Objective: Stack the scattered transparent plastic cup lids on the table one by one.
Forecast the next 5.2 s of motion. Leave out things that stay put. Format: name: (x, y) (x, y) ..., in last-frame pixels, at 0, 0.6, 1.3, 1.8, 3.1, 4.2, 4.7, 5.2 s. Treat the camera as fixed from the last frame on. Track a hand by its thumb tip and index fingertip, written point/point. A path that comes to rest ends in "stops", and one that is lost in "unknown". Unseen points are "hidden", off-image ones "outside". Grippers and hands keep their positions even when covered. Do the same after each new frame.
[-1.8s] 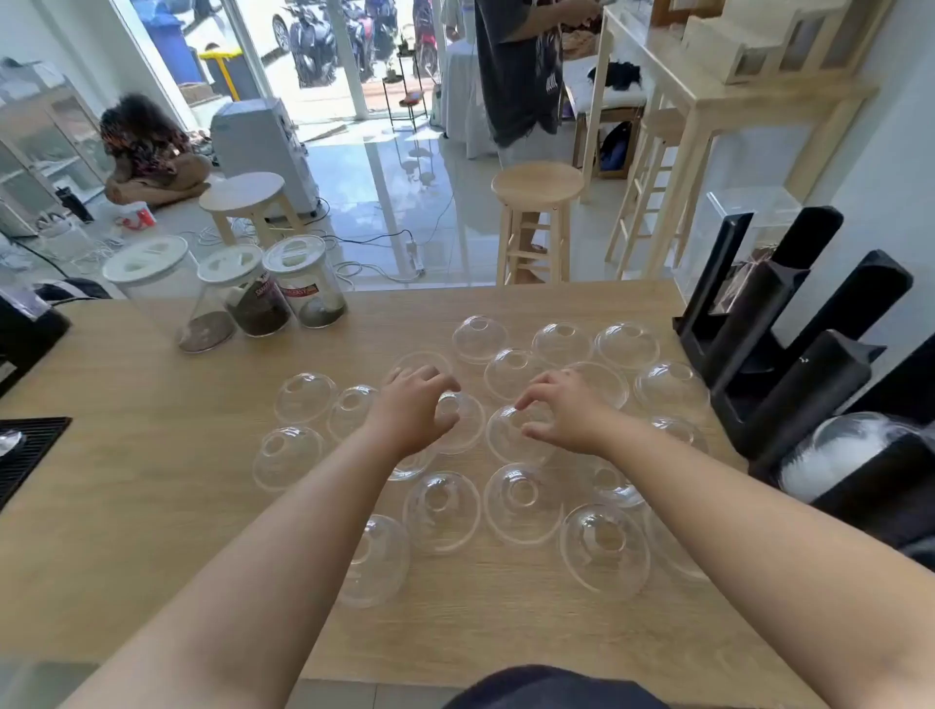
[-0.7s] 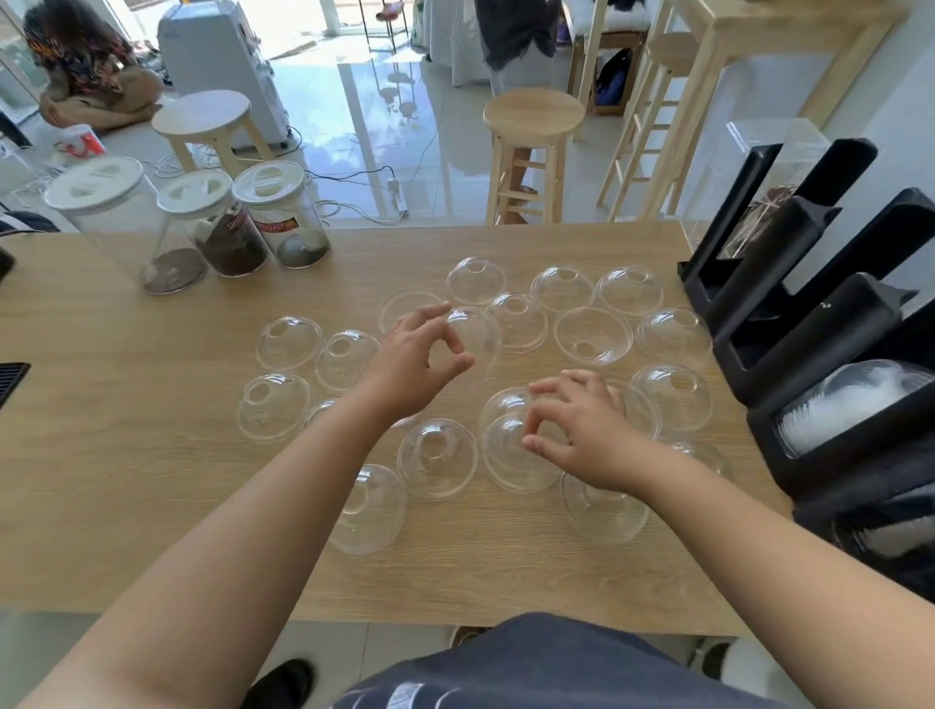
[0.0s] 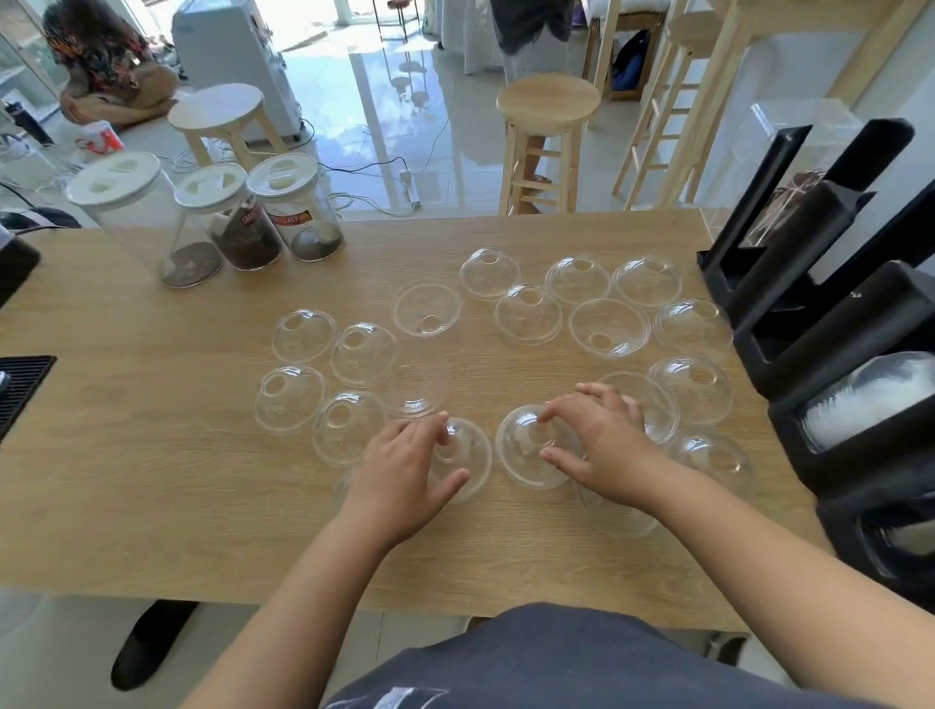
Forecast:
clear dome lid: (453, 456) (456, 446) (539, 454) (536, 451) hidden hidden hidden hidden
clear dome lid: (451, 462) (456, 452) (540, 458) hidden hidden hidden hidden hidden
clear dome lid: (638, 408) (638, 408) (637, 411) (608, 395) hidden hidden hidden hidden
clear dome lid: (382, 504) (382, 504) (382, 504) (382, 504) (523, 457) (541, 448) hidden hidden
clear dome lid: (619, 498) (619, 498) (619, 498) (619, 498) (629, 501) (614, 457) (526, 454) (531, 449)
left hand: (466, 471)/(446, 434) (471, 489)/(444, 464) (553, 491)/(549, 419) (542, 487)/(507, 390) (546, 484)/(508, 405) (562, 495)/(509, 400) (524, 509)/(474, 413) (364, 435)/(332, 407)
right hand: (540, 446)/(537, 414) (546, 470)/(552, 376) (613, 452)/(626, 365) (640, 384)/(640, 356) (603, 482)/(602, 439) (606, 503)/(602, 414) (524, 491)/(504, 410) (576, 426)/(580, 377)

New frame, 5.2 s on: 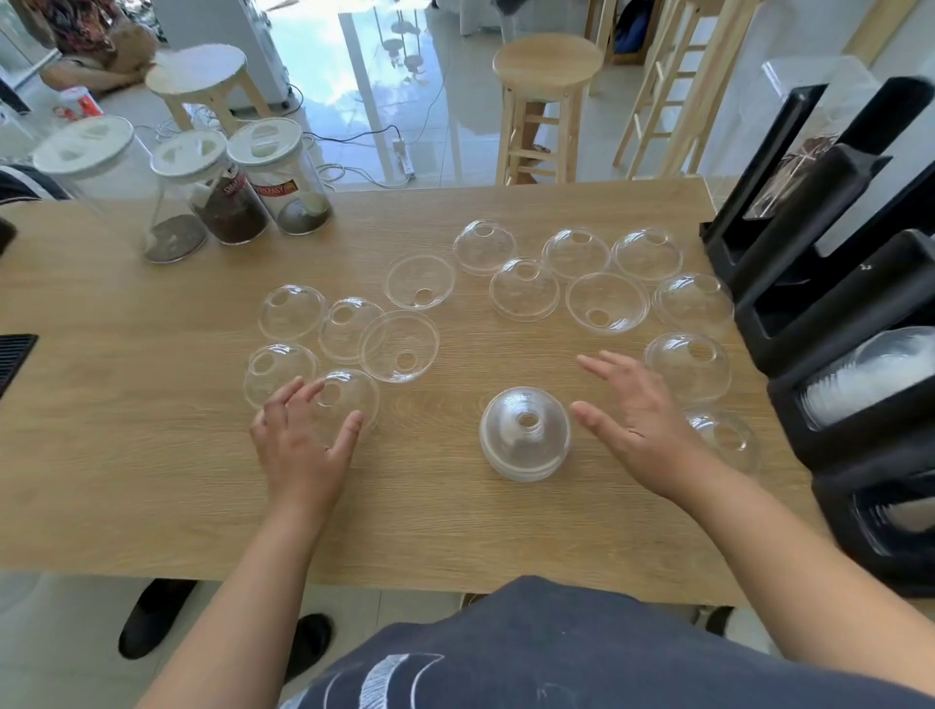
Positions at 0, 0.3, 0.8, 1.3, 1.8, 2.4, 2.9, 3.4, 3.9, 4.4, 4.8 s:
clear dome lid: (343, 405) (377, 421) (435, 419) (478, 391) (535, 423) hidden hidden hidden hidden hidden hidden
clear dome lid: (719, 444) (698, 443) (639, 432) (636, 408) (625, 391) (525, 424) (526, 311) stops
clear dome lid: (399, 346) (399, 346) (399, 346) (399, 346) (399, 346) (399, 346) (413, 370) (527, 403) (528, 435) (541, 497) (487, 425)
clear dome lid: (687, 368) (687, 368) (687, 368) (687, 368) (687, 368) (687, 368) (685, 367) (672, 371) (672, 373) (673, 376) (623, 335)
left hand: (355, 415)/(321, 387) (397, 441)/(375, 417) (446, 457)/(434, 453) (480, 404)/(462, 412) (564, 453)/(520, 362) (442, 417)/(426, 375) (409, 374)/(431, 364) (483, 401)/(487, 381) (481, 394)/(475, 385) (518, 559)/(519, 522) (483, 467)/(483, 447)
right hand: (571, 406)/(576, 355) (655, 466)/(672, 410) (617, 468)/(649, 404) (609, 432)/(656, 373) (595, 427)/(643, 353) (512, 461)/(517, 385) (642, 387)/(659, 348) (656, 394)/(667, 359) (637, 399)/(675, 347) (642, 396)/(673, 351) (598, 362)/(642, 298)

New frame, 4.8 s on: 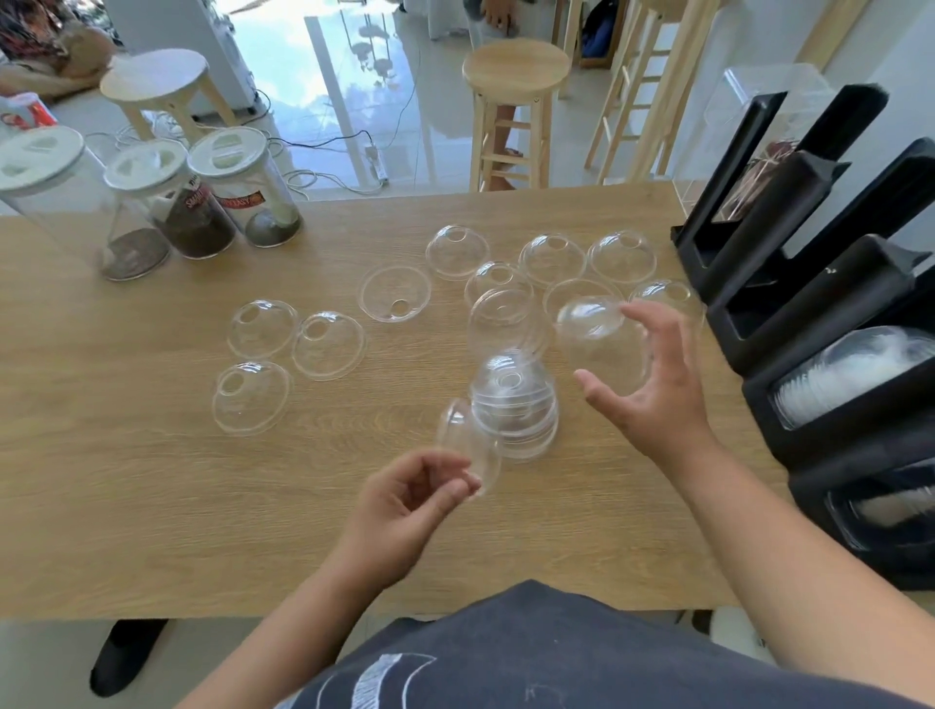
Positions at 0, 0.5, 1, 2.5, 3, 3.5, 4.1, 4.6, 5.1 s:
clear dome lid: (508, 325) (508, 325) (508, 325) (485, 403) (476, 435) (497, 445) (504, 447) (501, 443) hidden
clear dome lid: (467, 447) (404, 446) (388, 451) (388, 451) (388, 451) (388, 451) (388, 451) (403, 452) (397, 426)
clear dome lid: (602, 345) (579, 343) (580, 373) (592, 418) (592, 418) (592, 418) (592, 418) (598, 408) (500, 448)
left hand: (466, 486)/(466, 464) (363, 421)/(364, 412) (462, 338)/(457, 306) (487, 415)/(474, 401) (479, 462)/(461, 448) (484, 493)/(485, 423) (499, 483)/(501, 426) (434, 480)/(392, 411) (433, 460)/(378, 370)
right hand: (578, 373)/(618, 308) (562, 372)/(591, 305) (561, 402)/(585, 336) (512, 483)/(549, 388) (482, 491)/(506, 397) (500, 495)/(522, 415) (574, 466)/(578, 408) (582, 437)/(603, 418) (491, 489)/(485, 399)

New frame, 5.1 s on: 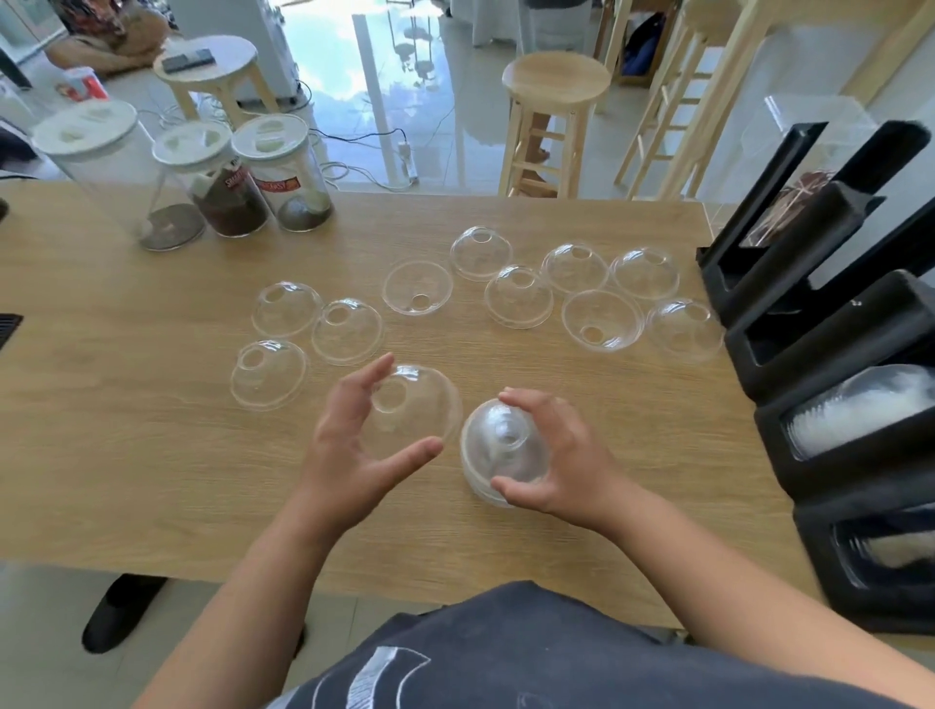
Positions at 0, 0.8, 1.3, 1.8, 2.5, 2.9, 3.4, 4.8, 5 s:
clear dome lid: (409, 412) (509, 446) (509, 446) (509, 446) hidden hidden hidden hidden hidden
clear dome lid: (602, 320) (602, 320) (584, 352) (565, 382) (590, 370) (591, 365) (513, 438) (511, 445) (511, 445)
clear dome lid: (269, 373) (269, 373) (277, 368) (364, 413) (506, 416) (514, 451) hidden hidden hidden
clear dome lid: (346, 330) (346, 330) (346, 330) (346, 330) (346, 330) (346, 330) (346, 330) (418, 418) (419, 418)
clear dome lid: (684, 327) (684, 327) (684, 327) (684, 327) (684, 327) (684, 327) (684, 327) (627, 359) (625, 359)
left hand: (440, 449)/(395, 357) (451, 391)/(429, 334) (314, 383)/(281, 347) (387, 441)/(360, 390) (524, 470)/(490, 363) (529, 503)/(505, 402) (427, 406)/(419, 353) (433, 451)/(408, 381) (439, 458)/(405, 377)
right hand: (493, 485)/(497, 396) (588, 377)/(591, 329) (614, 365)/(614, 345) (599, 373)/(606, 369) (568, 391)/(619, 331) (570, 401)/(622, 320) (512, 493)/(526, 378) (613, 377)/(641, 342) (604, 377)/(646, 327)

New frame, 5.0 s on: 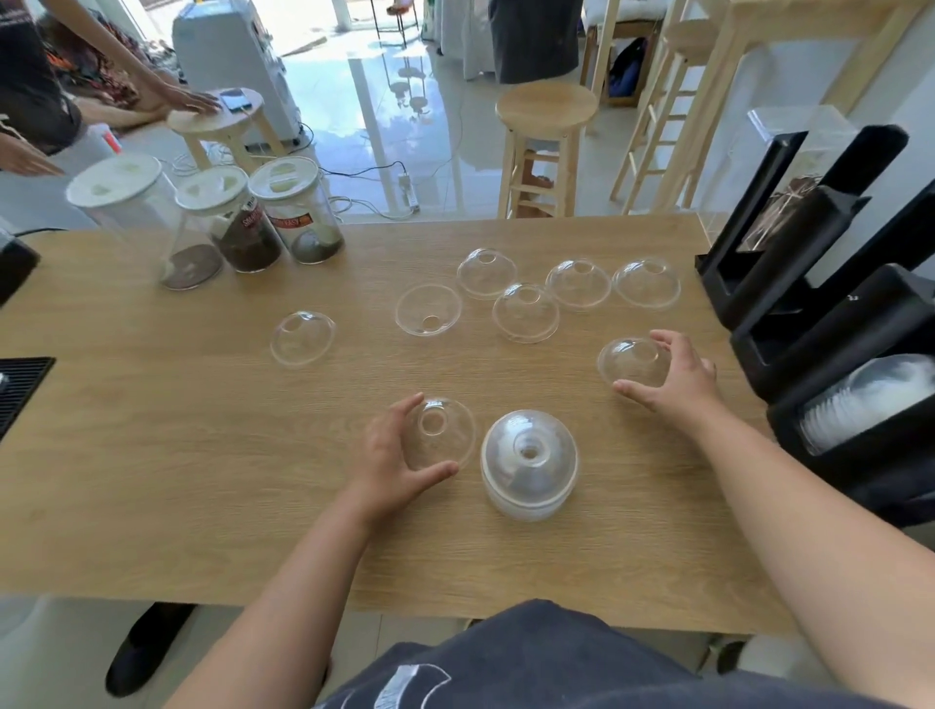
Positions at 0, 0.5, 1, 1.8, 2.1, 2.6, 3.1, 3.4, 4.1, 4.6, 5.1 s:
clear dome lid: (438, 434) (429, 401) (479, 401) (530, 457) (530, 457) (530, 457) (530, 457) (530, 457) hidden hidden hidden
clear dome lid: (634, 365) (534, 437) (535, 461) hidden hidden hidden hidden hidden hidden hidden hidden
clear dome lid: (428, 310) (428, 310) (428, 310) (428, 310) (428, 310) (417, 252) (421, 273) (438, 342) (435, 358) (496, 422) (541, 449)
clear dome lid: (526, 313) (526, 313) (526, 313) (526, 313) (526, 313) (521, 307) (548, 348) (551, 360) (542, 428) (539, 455) hidden
left hand: (460, 472)/(422, 395) (458, 429)/(408, 364) (506, 446)/(455, 352) (536, 469)/(506, 381) (440, 370)/(430, 326) (434, 348)/(443, 317) (433, 311)/(447, 293) (409, 340)/(412, 329) (458, 368)/(405, 328) (522, 462)/(469, 375) (568, 493)/(518, 396)
right hand: (615, 384)/(652, 334) (533, 485)/(538, 391) (522, 504)/(529, 405) (596, 447)/(600, 375) (540, 334)/(550, 291) (532, 330)/(530, 293) (537, 375)/(557, 350) (536, 391)/(558, 332) (532, 485)/(533, 386) (530, 516)/(533, 382) (641, 405)/(627, 366)

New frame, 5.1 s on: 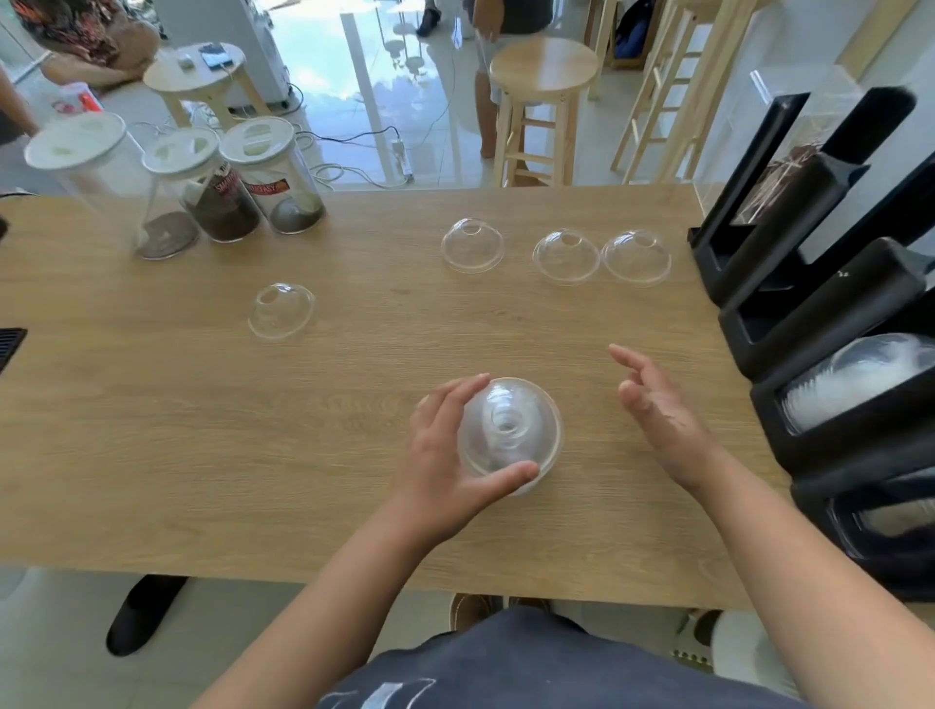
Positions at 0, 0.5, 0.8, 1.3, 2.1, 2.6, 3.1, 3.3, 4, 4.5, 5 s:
clear dome lid: (280, 310) (318, 313) (290, 309) (417, 344) (420, 334) (513, 425) (507, 433) hidden hidden hidden hidden
clear dome lid: (637, 256) (667, 266) (631, 258) (610, 306) (612, 346) (597, 356) (522, 400) (512, 433) (515, 446) stops
clear dome lid: (565, 256) (565, 256) (565, 256) (565, 256) (565, 256) (565, 256) (565, 256) (565, 256) (549, 261) (546, 296) (569, 319)
left hand: (537, 474)/(492, 375) (366, 340)/(332, 304) (321, 337)/(285, 293) (433, 396)/(419, 335) (447, 360)/(403, 365) (540, 470)/(516, 377) (466, 433)/(412, 323) (381, 349)/(388, 312) (475, 271)/(466, 225) (464, 282)/(464, 228) (489, 280)/(487, 234)
right hand: (616, 386)/(607, 346) (648, 307)/(679, 260) (621, 287)/(646, 239) (612, 339)/(622, 289) (593, 363)/(643, 312) (577, 387)/(631, 316) (515, 453)/(537, 353) (495, 483)/(495, 392) (550, 283)/(565, 243) (536, 317)/(554, 290) (553, 341)/(591, 289)

